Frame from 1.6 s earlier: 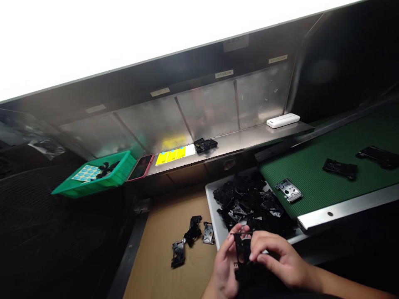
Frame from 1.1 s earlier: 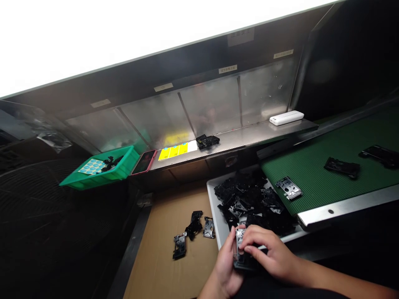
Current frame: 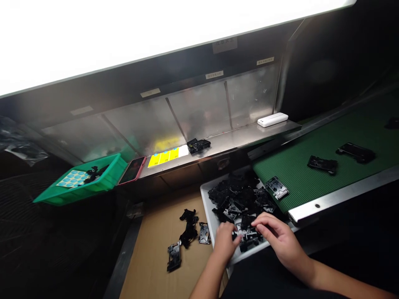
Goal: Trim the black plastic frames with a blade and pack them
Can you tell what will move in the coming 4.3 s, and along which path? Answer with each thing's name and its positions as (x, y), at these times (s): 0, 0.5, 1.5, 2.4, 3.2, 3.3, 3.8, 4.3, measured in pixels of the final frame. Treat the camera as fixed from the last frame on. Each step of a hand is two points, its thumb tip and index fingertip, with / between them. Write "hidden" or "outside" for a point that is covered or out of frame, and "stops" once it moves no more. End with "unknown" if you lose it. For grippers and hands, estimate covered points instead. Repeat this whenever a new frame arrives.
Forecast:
small trimming blade: (253, 225) (253, 224) (245, 228) (244, 229) (244, 228) (248, 220) (253, 219) (257, 218)
black plastic frame: hidden (238, 235) (243, 251) (242, 252) (232, 246) (217, 237) (192, 237) (192, 237)
left hand: (241, 236)/(238, 233) (244, 241)/(244, 239) (230, 230)/(239, 228) (229, 231)/(238, 229) (220, 229)/(227, 225) (207, 226)/(211, 222) (221, 225)/(222, 219) (244, 229)/(242, 227)
right hand: (258, 226)/(252, 227) (258, 224)/(252, 226) (250, 226)/(247, 231) (248, 226)/(247, 234) (250, 227)/(245, 231) (254, 222)/(249, 225) (257, 218)/(252, 222) (261, 219)/(256, 221)

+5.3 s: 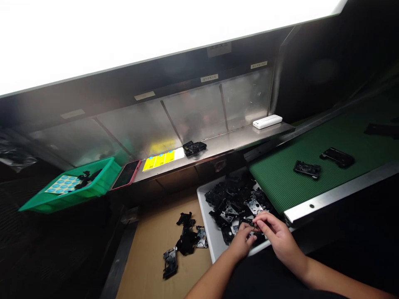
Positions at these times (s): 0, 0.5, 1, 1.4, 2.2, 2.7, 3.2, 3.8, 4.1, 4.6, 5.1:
small trimming blade: (254, 222) (261, 219) (249, 224) (244, 228) (240, 247) (240, 258) (240, 269) (255, 229) (262, 227) (268, 227) (264, 223)
black plastic frame: (249, 232) (232, 216) (236, 247) (242, 252) (240, 251) (240, 256) (240, 261) (195, 240) (196, 237) (192, 245) (192, 245)
black plastic frame: hidden hidden hidden hidden hidden hidden hidden (254, 234) (254, 234) (259, 235) (231, 230)
left hand: (257, 237)/(256, 229) (222, 218)/(225, 213) (229, 230)/(227, 230) (225, 228)/(239, 229) (228, 232)/(233, 227) (232, 236)/(236, 233) (234, 240)/(238, 241) (192, 225)/(192, 224) (206, 221)/(204, 213) (259, 248)/(262, 234) (224, 221)/(232, 220)
right hand: (259, 221)/(253, 223) (266, 219)/(260, 220) (254, 226)/(248, 229) (245, 223)/(243, 228) (241, 247)/(239, 255) (242, 256)/(238, 265) (241, 268)/(238, 279) (259, 228)/(253, 229) (266, 227)/(261, 228) (271, 229)/(266, 229) (267, 223)/(262, 225)

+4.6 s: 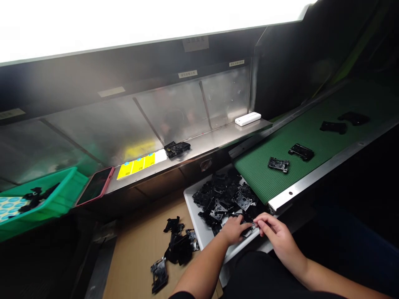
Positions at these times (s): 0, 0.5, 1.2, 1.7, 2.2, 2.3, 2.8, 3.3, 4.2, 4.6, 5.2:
small trimming blade: (255, 221) (251, 218) (228, 236) (228, 241) (227, 245) (225, 248) (229, 230) (240, 215) (241, 214) (224, 247) (233, 229)
black plastic frame: (247, 229) (220, 230) (223, 265) (225, 271) (224, 273) (224, 276) (200, 252) (193, 250) (182, 247) (182, 247) hidden
black plastic frame: hidden hidden hidden hidden hidden hidden hidden (233, 222) (222, 234) (225, 246) (188, 238)
left hand: (249, 242)/(251, 227) (214, 222)/(221, 219) (209, 242)/(219, 233) (209, 247)/(221, 237) (209, 248)/(221, 240) (209, 248)/(220, 240) (199, 238)/(201, 235) (199, 222)/(201, 215) (211, 220)/(221, 215) (210, 228)/(226, 221) (189, 232)/(185, 224)
right hand: (258, 222)/(254, 223) (254, 217)/(249, 219) (232, 234)/(227, 240) (232, 239)/(228, 246) (231, 242)/(228, 250) (230, 247)/(225, 253) (233, 231)/(227, 234) (243, 214)/(239, 216) (244, 212)/(240, 216) (228, 246)/(222, 250) (237, 229)/(232, 233)

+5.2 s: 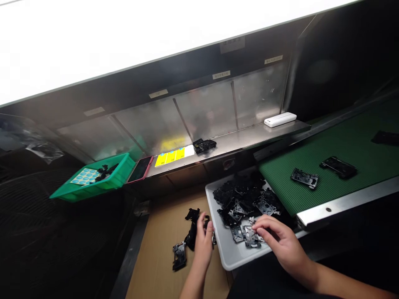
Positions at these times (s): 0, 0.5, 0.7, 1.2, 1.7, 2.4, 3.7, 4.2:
small trimming blade: (254, 229) (268, 225) (270, 227) (268, 224) (252, 238) (242, 245) (262, 228) (266, 225)
black plastic frame: (208, 228) (199, 231) hidden hidden hidden hidden hidden hidden
black plastic frame: (227, 218) (227, 218) (229, 208) (248, 219) (247, 242) (247, 244) hidden hidden
left hand: (210, 222)/(206, 214) (228, 216)/(224, 204) (231, 204)/(228, 200) (237, 219)/(241, 222) (233, 229)/(237, 218) (236, 230)/(244, 225) (225, 228)/(226, 211) (227, 212)/(236, 214)
right hand: (259, 230)/(253, 233) (273, 227)/(266, 228) (274, 228)/(269, 229) (272, 225)/(266, 228) (257, 238)/(251, 241) (246, 245)/(241, 249) (266, 229)/(260, 231) (270, 226)/(264, 229)

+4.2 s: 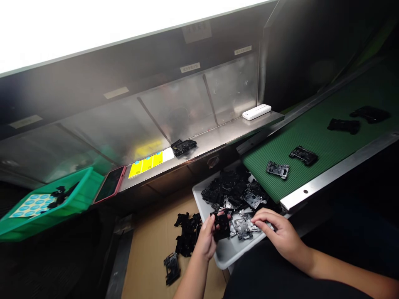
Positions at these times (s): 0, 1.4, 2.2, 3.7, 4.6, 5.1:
small trimming blade: (253, 221) (231, 253) (242, 227) (244, 221) (236, 232) (236, 233)
black plastic frame: (221, 226) (234, 248) (228, 245) hidden hidden hidden
black plastic frame: hidden hidden hidden (221, 226) (234, 255) (234, 256)
left hand: (215, 213)/(225, 214) (223, 230)/(233, 224) (211, 230)/(226, 221) (211, 213)/(226, 211) (217, 232)/(238, 231) (217, 233)/(235, 230)
right hand: (257, 222)/(252, 225) (235, 253)/(229, 258) (245, 227)/(240, 230) (249, 221)/(245, 224) (242, 231)/(236, 236) (242, 233)/(236, 236)

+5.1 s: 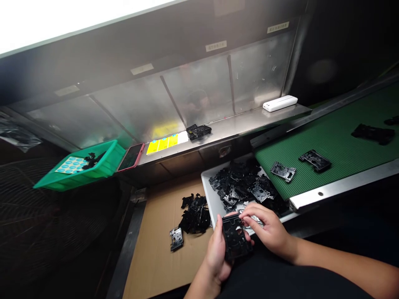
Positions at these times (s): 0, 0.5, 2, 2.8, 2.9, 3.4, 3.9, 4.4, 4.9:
small trimming blade: (241, 218) (235, 223) (259, 214) (237, 245) (235, 247) (235, 249) (231, 257) (242, 237) (250, 223)
black plastic frame: (236, 238) (226, 235) hidden hidden hidden hidden hidden hidden hidden
black plastic frame: hidden hidden (218, 204) (233, 234) (233, 234) (233, 236) (233, 240) (235, 245) (198, 205)
left hand: (222, 215)/(239, 215) (215, 217)/(227, 215) (220, 198)/(223, 196) (215, 217)/(232, 211) (215, 219)/(231, 211) (218, 220)/(236, 216) (218, 224)/(234, 224) (219, 224)/(235, 218) (202, 206)/(193, 198)
right hand: (247, 218)/(241, 220) (241, 223)/(234, 225) (263, 217)/(257, 216) (243, 246)/(236, 250) (241, 247)/(235, 251) (240, 249)/(232, 252) (235, 257)/(231, 264) (247, 237)/(241, 240) (254, 223)/(248, 225)

